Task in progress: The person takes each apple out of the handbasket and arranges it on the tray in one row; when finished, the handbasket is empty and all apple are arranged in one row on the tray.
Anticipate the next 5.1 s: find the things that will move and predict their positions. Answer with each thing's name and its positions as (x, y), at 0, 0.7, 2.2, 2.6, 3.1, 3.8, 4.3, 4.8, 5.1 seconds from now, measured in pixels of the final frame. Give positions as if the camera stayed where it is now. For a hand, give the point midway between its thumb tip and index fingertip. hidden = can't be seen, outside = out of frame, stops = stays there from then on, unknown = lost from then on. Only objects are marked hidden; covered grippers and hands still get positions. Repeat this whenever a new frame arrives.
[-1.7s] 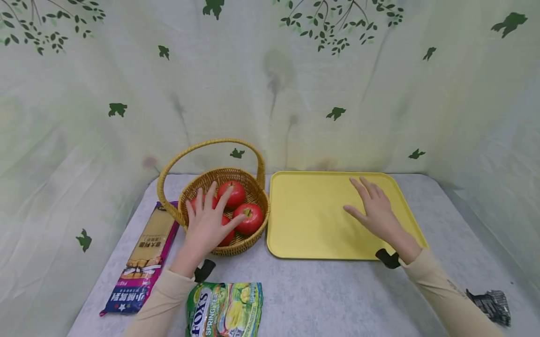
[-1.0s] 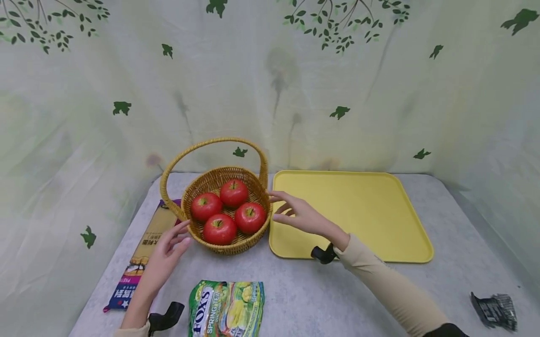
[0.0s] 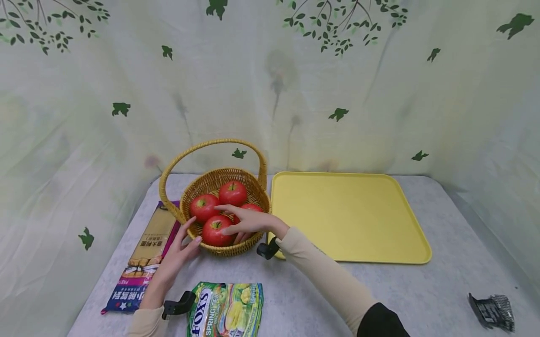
red apple: (218, 231) (217, 232) (297, 198) (298, 206) (291, 205) stops
right hand: (211, 220) (204, 227) (287, 192) (287, 200) (280, 200) (287, 191) (262, 189) (236, 205) (232, 213)

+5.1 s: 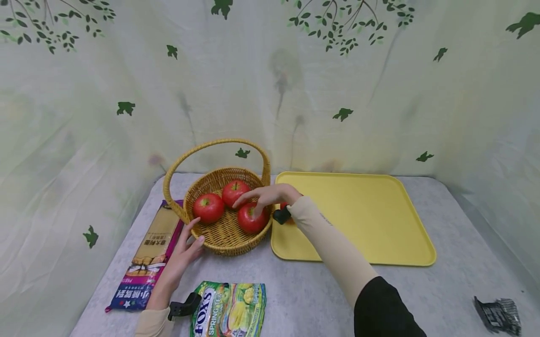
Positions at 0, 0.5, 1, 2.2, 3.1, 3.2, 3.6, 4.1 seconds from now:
red apple: (252, 218) (250, 221) (244, 220) (311, 196) (337, 210) (335, 209) (330, 208) (329, 209)
right hand: (236, 213) (236, 222) (229, 216) (301, 190) (327, 201) (325, 201) (320, 201) (322, 197)

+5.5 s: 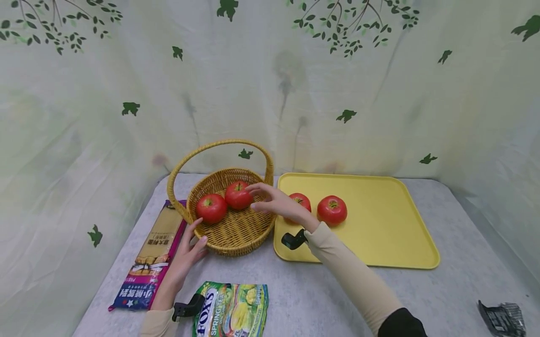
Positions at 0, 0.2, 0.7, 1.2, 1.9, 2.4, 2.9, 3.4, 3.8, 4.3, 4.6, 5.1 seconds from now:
red apple: (239, 196) (239, 196) (239, 196) (238, 194) (239, 195) (246, 195) (303, 196) (368, 201) (375, 215) (369, 214) stops
right hand: (241, 198) (237, 189) (230, 183) (228, 185) (227, 190) (236, 190) (295, 191) (359, 196) (368, 210) (362, 207) (363, 206) (357, 195)

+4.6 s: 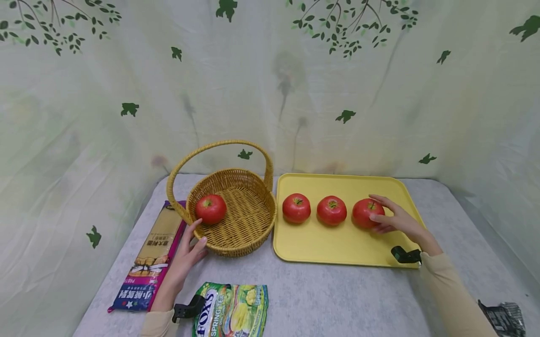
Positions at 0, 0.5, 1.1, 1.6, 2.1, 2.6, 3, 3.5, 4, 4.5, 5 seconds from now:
red apple: (211, 209) (211, 209) (211, 209) (211, 209) (211, 209) (210, 209) (208, 210) (211, 209) (235, 200) (286, 200) (347, 197)
right hand: (362, 206) (356, 195) (286, 198) (234, 197) (209, 200) (202, 206) (198, 210) (202, 207) (225, 197) (278, 197) (340, 194)

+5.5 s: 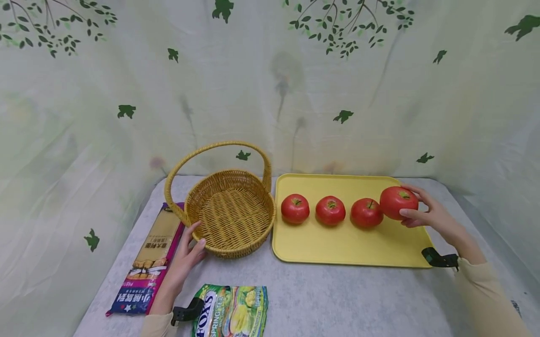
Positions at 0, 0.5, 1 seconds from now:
red apple: (398, 203) (415, 216) (407, 216)
right hand: (393, 198) (408, 211) (399, 212)

